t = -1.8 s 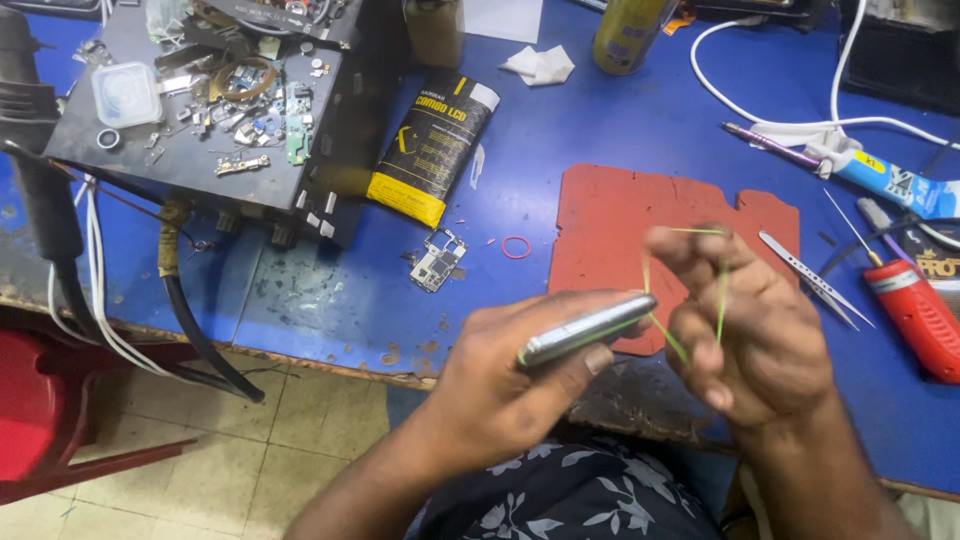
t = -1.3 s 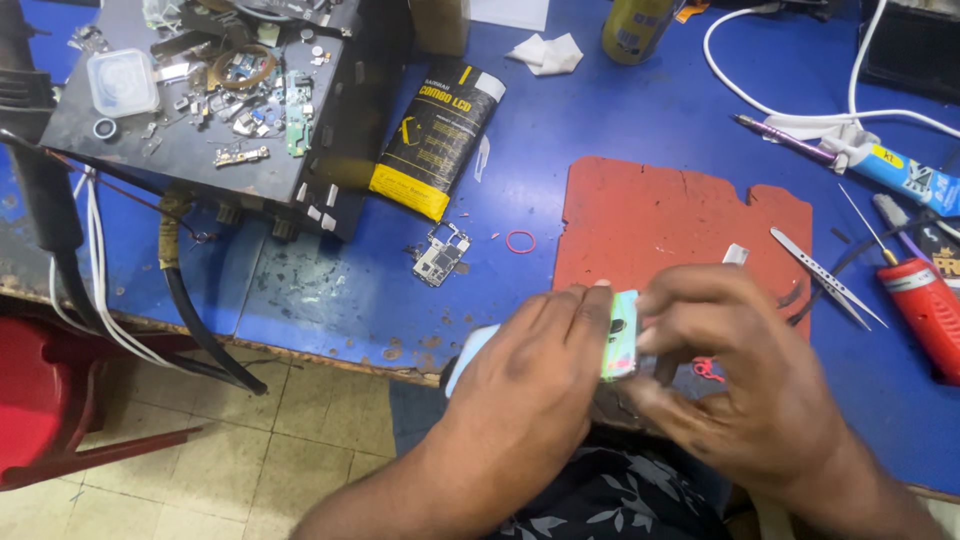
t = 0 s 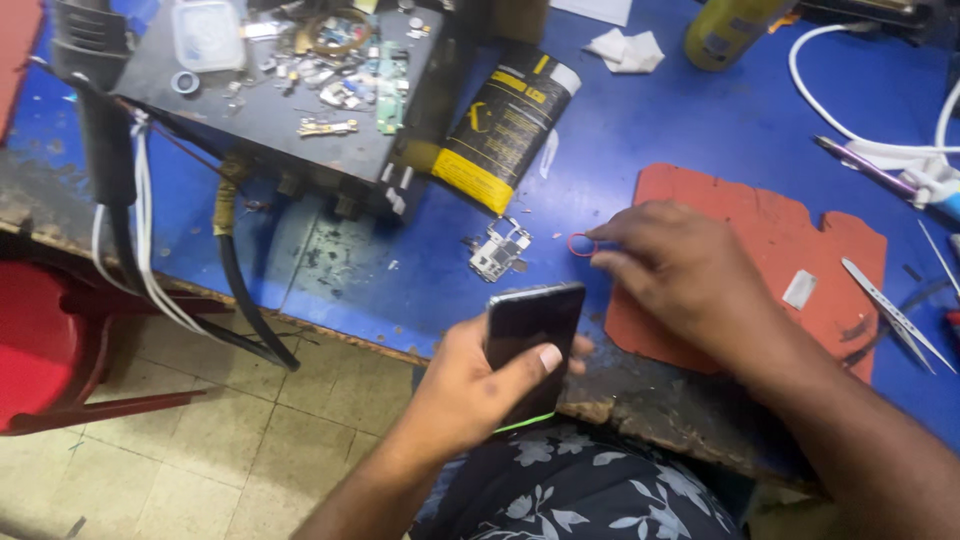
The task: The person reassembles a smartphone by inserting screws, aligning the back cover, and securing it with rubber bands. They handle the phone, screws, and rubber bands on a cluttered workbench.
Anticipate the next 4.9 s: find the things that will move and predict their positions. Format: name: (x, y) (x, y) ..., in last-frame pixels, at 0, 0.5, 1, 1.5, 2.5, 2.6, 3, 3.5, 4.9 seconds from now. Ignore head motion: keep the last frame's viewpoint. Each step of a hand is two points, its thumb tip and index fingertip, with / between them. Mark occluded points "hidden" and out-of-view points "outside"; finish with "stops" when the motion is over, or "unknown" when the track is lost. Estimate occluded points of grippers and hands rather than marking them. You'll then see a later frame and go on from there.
smartphone with black screen and light blue back: (533, 353) (555, 345) (651, 375) (512, 322) (652, 380) (693, 397) (676, 391) (664, 388) (684, 389)
green rubber band: (525, 422) (537, 415) (527, 405) (516, 395) (635, 446) (660, 464) (645, 467) (631, 462) hidden
thin red rubber band: (581, 245) (627, 295) (623, 361) (779, 248) stops
pink-red rubber band: (766, 394) (766, 394) (766, 394) (766, 394) (801, 381) (769, 377) (729, 368) (790, 393) (705, 395)
left hand: (560, 349)/(574, 314) (571, 340)/(588, 291) (624, 404)/(652, 358) (546, 326)/(564, 297) (674, 401)/(701, 377) (709, 422)/(741, 396) (697, 415)/(734, 354) (687, 404)/(710, 362) (645, 423)/(673, 382)
right hand: (601, 263)/(592, 239) (643, 291)/(637, 304) (672, 417)/(656, 323) (791, 288)/(772, 303) (803, 396)/(811, 389) (779, 392)/(800, 387) (752, 379)/(788, 363) (861, 413)/(892, 392) (690, 412)/(715, 372)

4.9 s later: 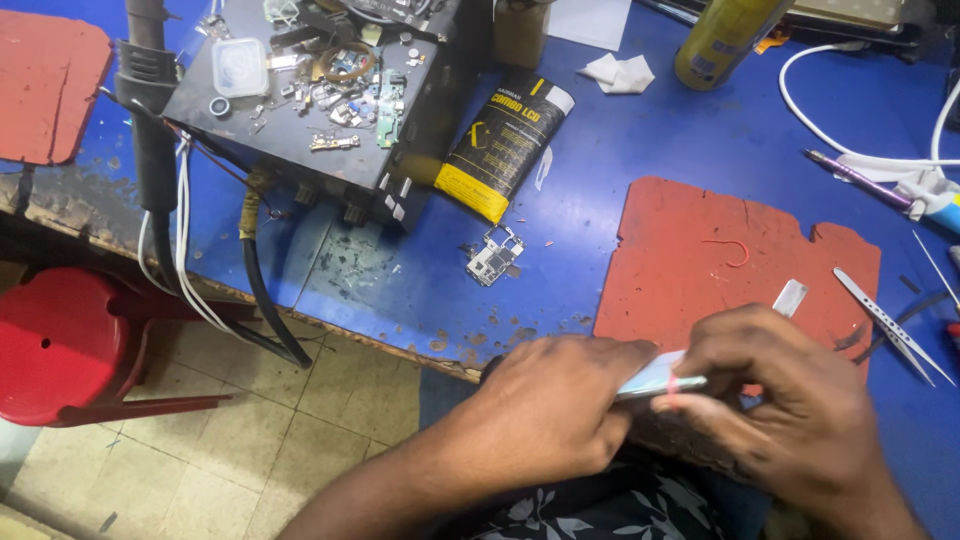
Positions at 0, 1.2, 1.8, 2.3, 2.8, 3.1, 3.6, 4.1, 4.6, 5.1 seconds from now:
smartphone with black screen and light blue back: (654, 380) (661, 381) (637, 355) (633, 357) (665, 321) (675, 325) (646, 350) (654, 342) stops
green rubber band: hidden hidden (607, 435) (608, 432) (584, 347) (601, 302) (620, 319) (614, 326) stops
pink-red rubber band: (674, 384) (655, 387) (645, 310) (641, 314) (726, 308) (742, 331) (722, 357) (701, 384) stops
left hand: (617, 412)/(644, 373) (611, 387)/(642, 342) (586, 294)/(670, 306) (592, 311)/(662, 297) (573, 292)/(626, 296) (611, 326)/(618, 301) (622, 344)/(634, 320) (590, 312)/(621, 307) stops
right hand: (662, 402)/(683, 362) (654, 430)/(648, 357) (719, 351)/(716, 333) (708, 361)/(701, 344) (753, 324)/(766, 285) (706, 368)/(804, 284) (629, 394)/(660, 294) (629, 385)/(686, 288) (634, 385)/(689, 295) (634, 388)/(674, 282)

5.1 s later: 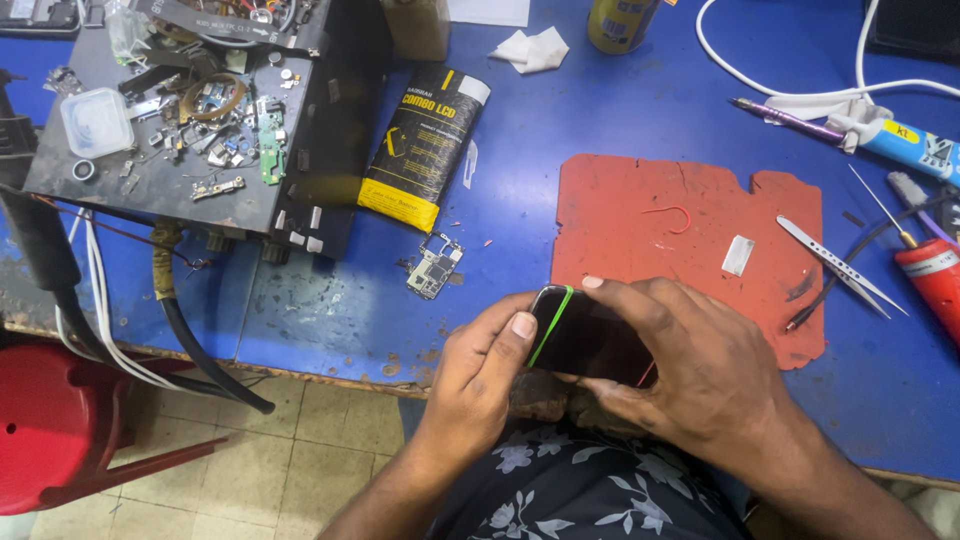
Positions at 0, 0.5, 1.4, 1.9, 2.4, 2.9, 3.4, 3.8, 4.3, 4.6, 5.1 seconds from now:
smartphone with black screen and light blue back: (593, 336) (592, 337) (604, 335) (604, 335) (604, 335) (609, 321) (618, 289) (695, 267) (717, 276) (731, 281) (775, 289)
green rubber band: (550, 326) (551, 325) (552, 324) (553, 324) (555, 322) (567, 300) (558, 248) (627, 220) (652, 227) (661, 229) (725, 232)
pink-red rubber band: (646, 372) (647, 371) (660, 364) (660, 364) (662, 365) (661, 359) (640, 321) (707, 294) (723, 305) (743, 314) (801, 341)
black charging cable: (846, 260) (846, 260) (846, 260) (846, 260) (846, 260) (840, 297) (836, 321) (945, 288) outside (943, 325) outside
left hand: (523, 316)/(560, 303) (523, 316)/(559, 303) (523, 320)/(560, 304) (525, 316)/(559, 300) (527, 313)/(563, 300) (533, 341)/(562, 296) (593, 306)/(598, 266) (676, 274)/(670, 234) (693, 283)/(690, 241) (713, 291)/(703, 242) (779, 318)/(780, 278)
right hand: (583, 386)/(597, 277) (585, 385)/(592, 277) (591, 382)/(637, 289) (594, 385)/(635, 285) (593, 386)/(635, 286) (596, 383)/(667, 268) (853, 344)/(830, 302) (779, 343)/(787, 316) (802, 368)/(820, 331) (795, 367)/(822, 336) (817, 391)/(921, 313)

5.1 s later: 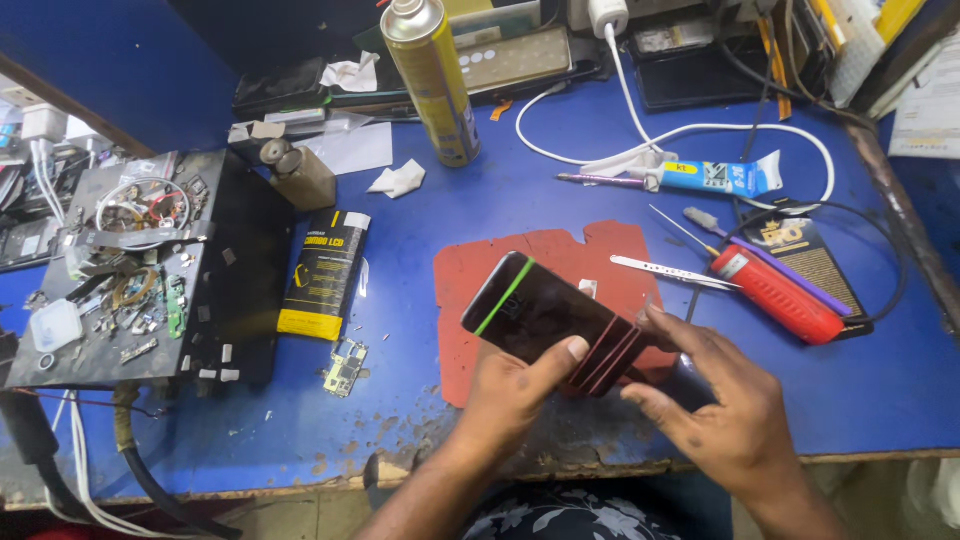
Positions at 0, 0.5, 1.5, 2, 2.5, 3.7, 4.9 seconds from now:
smartphone with black screen and light blue back: (555, 324) (605, 315) (879, 298) hidden hidden (757, 257) (757, 257)
green rubber band: (504, 295) (559, 281) (838, 242) hidden hidden (783, 236) hidden
pink-red rubber band: (606, 355) (651, 355) (906, 340) hidden hidden hidden hidden
black and yellow Combo LCD pouch: (324, 274) (324, 274) (324, 274) (324, 274) (339, 260) (505, 346) (311, 306)
left hand: (577, 343)/(578, 312) (625, 340)/(632, 306) (442, 349)/(448, 321) (361, 384)/(363, 381) (367, 286)/(312, 240) (470, 400)/(468, 314) (408, 345)/(406, 335)
right hand: (629, 391)/(657, 308) (606, 402)/(693, 293) (846, 348)/outside unknown

